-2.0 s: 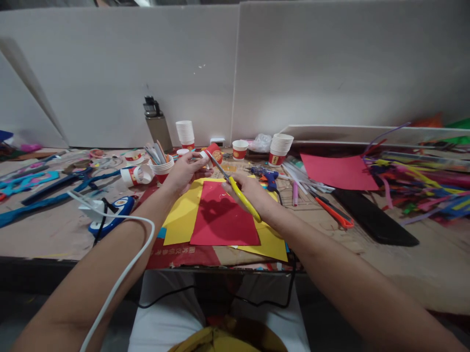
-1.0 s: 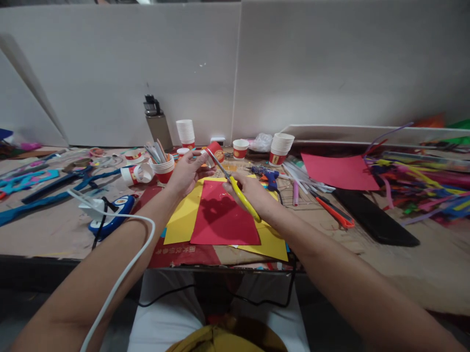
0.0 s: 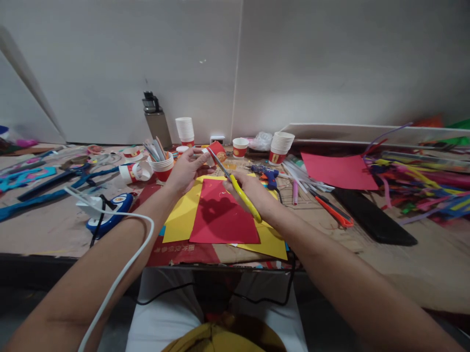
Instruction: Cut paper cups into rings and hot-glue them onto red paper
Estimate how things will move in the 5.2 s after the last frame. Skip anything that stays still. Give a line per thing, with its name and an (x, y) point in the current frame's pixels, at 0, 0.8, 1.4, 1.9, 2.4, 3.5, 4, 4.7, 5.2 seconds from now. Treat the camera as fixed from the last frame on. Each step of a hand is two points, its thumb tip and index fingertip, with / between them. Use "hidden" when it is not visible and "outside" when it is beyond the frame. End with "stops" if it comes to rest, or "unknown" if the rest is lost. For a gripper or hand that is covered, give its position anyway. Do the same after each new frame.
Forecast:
left hand: (212, 153)/(205, 154) (208, 147)/(208, 155) (211, 148)/(207, 154) (214, 151)/(208, 154) (209, 146)/(209, 153) (215, 154)/(210, 153) (208, 145)/(209, 153) (206, 143)/(208, 152) (211, 148)/(209, 151)

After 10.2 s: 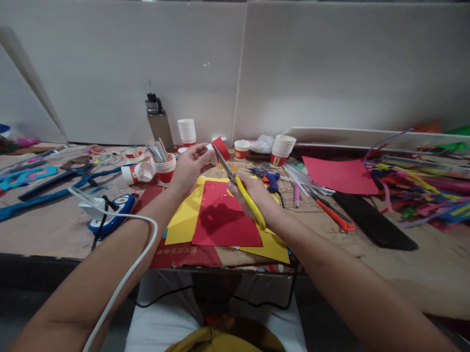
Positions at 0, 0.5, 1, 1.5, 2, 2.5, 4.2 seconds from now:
red and white paper cup: (216, 152) (217, 151) (218, 151) (217, 151) (218, 151) (216, 155) (217, 163)
left hand: (214, 150)/(214, 146) (217, 153)/(214, 145) (218, 155)/(215, 146) (218, 157)/(214, 146) (220, 159)/(215, 146) (220, 162)/(216, 148) (207, 153)/(214, 151)

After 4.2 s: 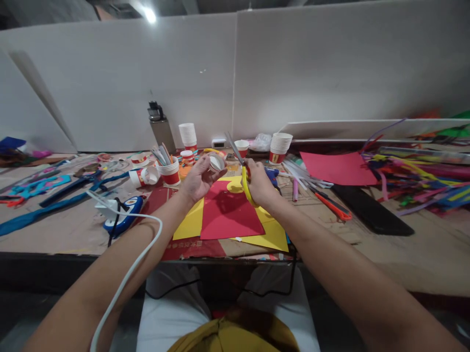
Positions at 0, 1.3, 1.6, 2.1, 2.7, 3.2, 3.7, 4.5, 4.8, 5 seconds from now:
left hand: (208, 154)/(214, 151) (210, 154)/(217, 152) (208, 152)/(217, 153) (203, 149)/(214, 156) (201, 148)/(214, 155) (195, 144)/(212, 154) (199, 145)/(213, 155) stops

